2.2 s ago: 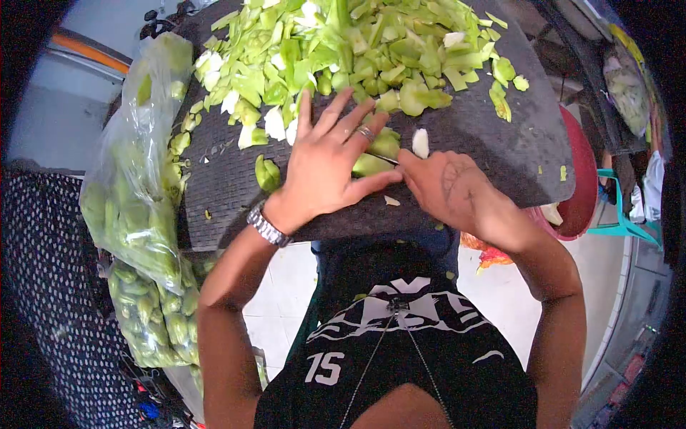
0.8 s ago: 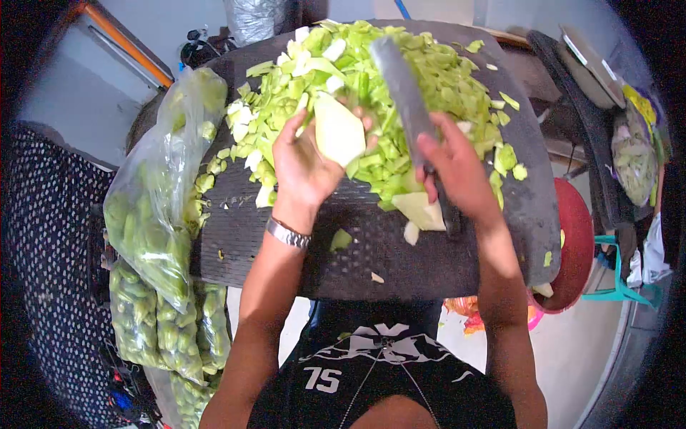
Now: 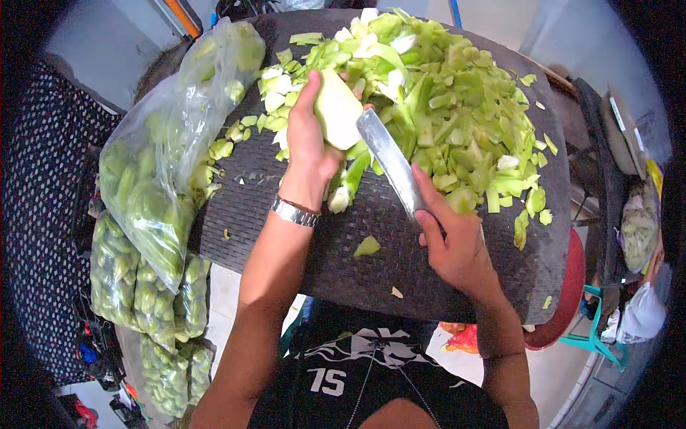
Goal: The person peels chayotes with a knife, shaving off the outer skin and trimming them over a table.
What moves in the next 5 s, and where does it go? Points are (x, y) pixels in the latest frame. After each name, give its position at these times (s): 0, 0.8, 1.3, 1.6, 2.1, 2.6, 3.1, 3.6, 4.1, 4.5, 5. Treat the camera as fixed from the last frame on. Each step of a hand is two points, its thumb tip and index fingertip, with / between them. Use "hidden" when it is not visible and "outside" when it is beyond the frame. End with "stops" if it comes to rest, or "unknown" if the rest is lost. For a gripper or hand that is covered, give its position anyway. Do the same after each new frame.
large kitchen knife: (397, 174) (399, 178) (399, 184) (400, 195) (396, 192) (394, 170) (381, 184) (375, 183) (384, 172) (377, 181) (381, 180)
peeled chayote half: (338, 110) (345, 117) (344, 119) (355, 137) (353, 122) (344, 121) (323, 115) (320, 113) (335, 121) (317, 114) (324, 116)
left hand: (311, 75)/(341, 77) (324, 81)/(357, 87) (326, 81)/(354, 91) (356, 91)/(377, 108) (328, 87)/(360, 93) (317, 94)/(348, 87) (283, 95)/(317, 85) (273, 92)/(313, 80) (290, 99)/(332, 91) (267, 96)/(309, 86) (275, 98)/(317, 86)
right hand: (424, 217)/(421, 167) (417, 215)/(413, 171) (423, 220)/(414, 177) (432, 222)/(416, 179) (416, 219)/(406, 176) (419, 210)/(411, 186) (413, 220)/(408, 184) (409, 221)/(405, 185) (416, 210)/(412, 179) (410, 218)/(404, 184) (412, 217)/(411, 184)

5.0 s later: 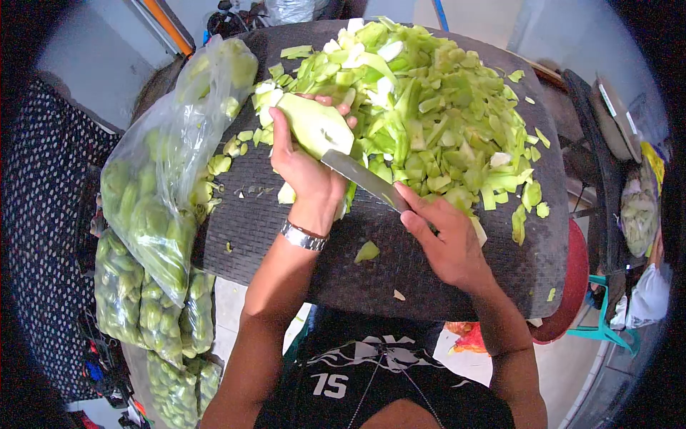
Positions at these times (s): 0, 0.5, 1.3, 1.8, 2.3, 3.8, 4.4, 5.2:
large kitchen knife: (375, 186) (379, 183) (435, 171) (438, 185) (437, 194) (433, 201) (460, 234) (416, 315)
peeled chayote half: (316, 127) (321, 129) (349, 136) (401, 199) (447, 182) hidden hidden hidden
peeled chayote half: (478, 231) (478, 231) (478, 231) (478, 231) (478, 231) (478, 231) (406, 307) (370, 248)
left hand: (269, 112)/(308, 98) (272, 116)/(313, 98) (349, 116)/(363, 112) (399, 179)/(406, 173) (462, 166)/(471, 143) (425, 243)/(421, 229) (415, 313)/(398, 286) (339, 213)/(379, 199)
right hand: (408, 219)/(405, 187) (409, 217)/(404, 188) (448, 221)/(451, 200) (421, 226)/(434, 220) (440, 213)/(445, 199) (416, 257)/(423, 242) (442, 262)/(437, 271) (416, 348)/(433, 307)

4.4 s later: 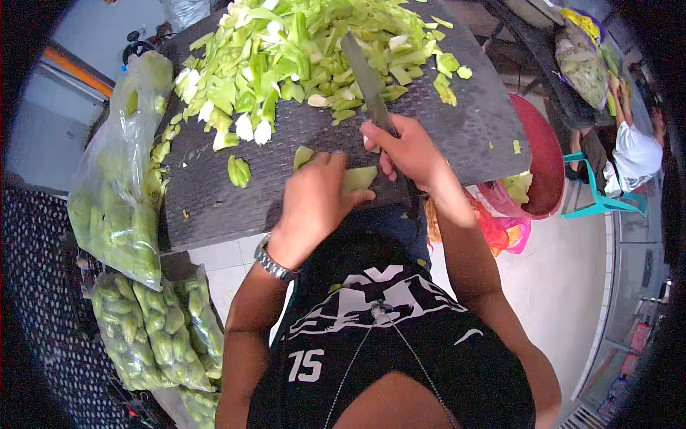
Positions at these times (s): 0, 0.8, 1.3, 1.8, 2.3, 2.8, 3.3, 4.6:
large kitchen knife: (371, 94) (362, 180) (357, 180) (372, 182) (376, 172) (358, 172) (345, 176) (321, 181)
peeled chayote half: (348, 177) (285, 126) (290, 123) (312, 140) (317, 140) (290, 138) (283, 143) (258, 159)
left hand: (368, 190)/(337, 168) (250, 114)/(281, 91) (261, 107)/(295, 89) (296, 106)/(335, 111) (279, 118)/(331, 108) (252, 120)/(288, 110) (241, 126)/(280, 117) (220, 145)/(252, 128)
right hand: (365, 125)/(371, 142) (381, 217)/(375, 166) (374, 218)/(369, 166) (404, 210)/(384, 166) (397, 195)/(382, 158) (392, 210)/(374, 167) (378, 213)/(366, 174) (359, 223)/(348, 188)

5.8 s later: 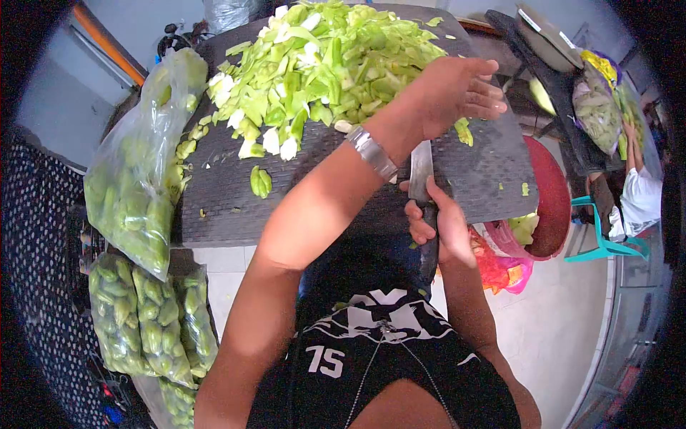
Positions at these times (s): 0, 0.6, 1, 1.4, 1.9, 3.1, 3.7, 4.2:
large kitchen knife: (421, 177) (407, 66) (407, 54) (403, 58) (403, 59) (294, 121) (311, 93) hidden
whole green chayote: hidden hidden hidden hidden hidden (305, 91) (318, 102) (298, 98)
clear plastic bag of chayotes: (139, 166) (136, 181) (141, 157) (141, 148) (140, 150) stops
left hand: (481, 60)/(491, 72) (195, 91)/(198, 97) (169, 100)/(169, 101) (192, 73)/(186, 78) (183, 75)/(169, 85) (287, 70)/(317, 70) (294, 74)/(326, 80) (283, 69)/(304, 75)
right hand: (433, 177)/(404, 186) (402, 87)/(393, 97) (395, 72)/(396, 83) (393, 75)/(390, 82) (394, 74)/(389, 81) (314, 139)/(321, 76) (337, 108)/(342, 61) (363, 77)/(381, 69)

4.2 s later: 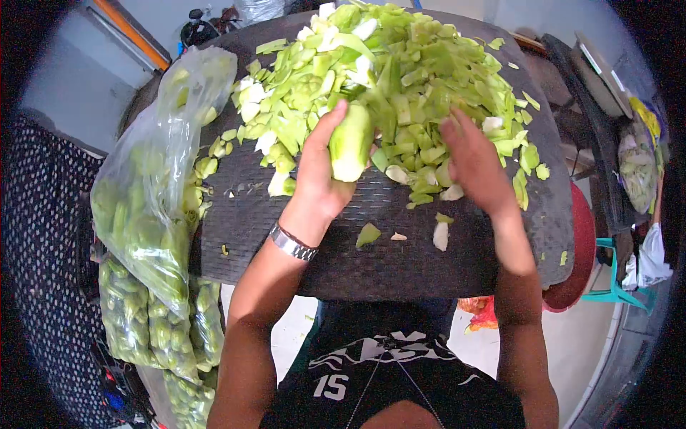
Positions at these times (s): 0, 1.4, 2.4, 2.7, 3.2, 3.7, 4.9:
large kitchen knife: hidden (426, 94) (420, 100) (368, 148) (363, 128) (409, 111) (377, 120)
whole green chayote: (350, 142) (353, 141) (381, 159) (376, 162) (377, 163) (377, 153) (365, 158)
left hand: (333, 101)/(359, 109) (327, 105)/(365, 111) (348, 108)/(404, 124) (345, 111)/(390, 128) (365, 133)/(367, 133) (376, 125)/(388, 128) (345, 116)/(370, 124)
right hand: (434, 128)/(450, 110) (448, 126)/(465, 108) (437, 126)/(435, 124) (404, 175)/(417, 118) (401, 167)/(398, 124) (434, 129)/(424, 133) (406, 161)/(414, 113)

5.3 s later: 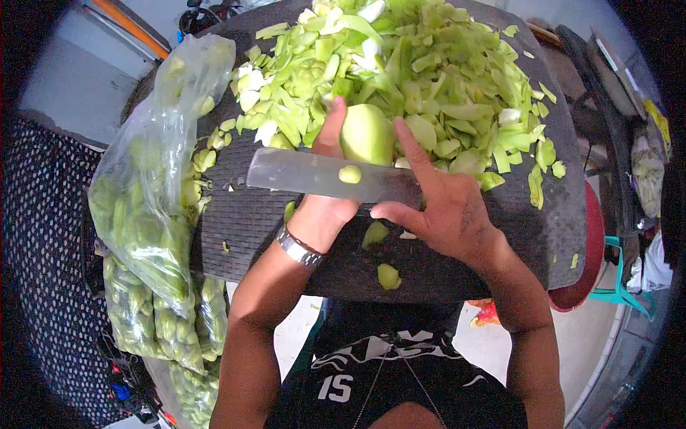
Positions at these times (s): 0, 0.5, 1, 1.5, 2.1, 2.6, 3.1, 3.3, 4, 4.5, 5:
large kitchen knife: (345, 179) (381, 116) (412, 92) (348, 179) (412, 93) (337, 202) (362, 140) (338, 207) (367, 127) (335, 176) (423, 99)
whole green chayote: (367, 142) (381, 159) (392, 162) (379, 147) (368, 146) (368, 154) (383, 170) (369, 153) (363, 152) (386, 159) (393, 171)
left hand: (334, 99)/(375, 110) (352, 102)/(390, 118) (360, 103)/(396, 116) (350, 105)/(383, 121) (351, 99)/(382, 116) (344, 108)/(377, 123) (356, 118)/(389, 125) (342, 104)/(377, 118) (336, 101)/(378, 115) (362, 117)/(393, 122) (375, 114)/(411, 129)
right hand: (376, 214)/(411, 114) (415, 164)/(435, 115) (439, 133)/(443, 113) (385, 207)/(409, 127) (435, 144)/(449, 117) (373, 237)/(392, 140) (397, 186)/(422, 114) (372, 232)/(393, 138) (407, 172)/(429, 124) (395, 209)/(409, 127) (454, 121)/(435, 193)

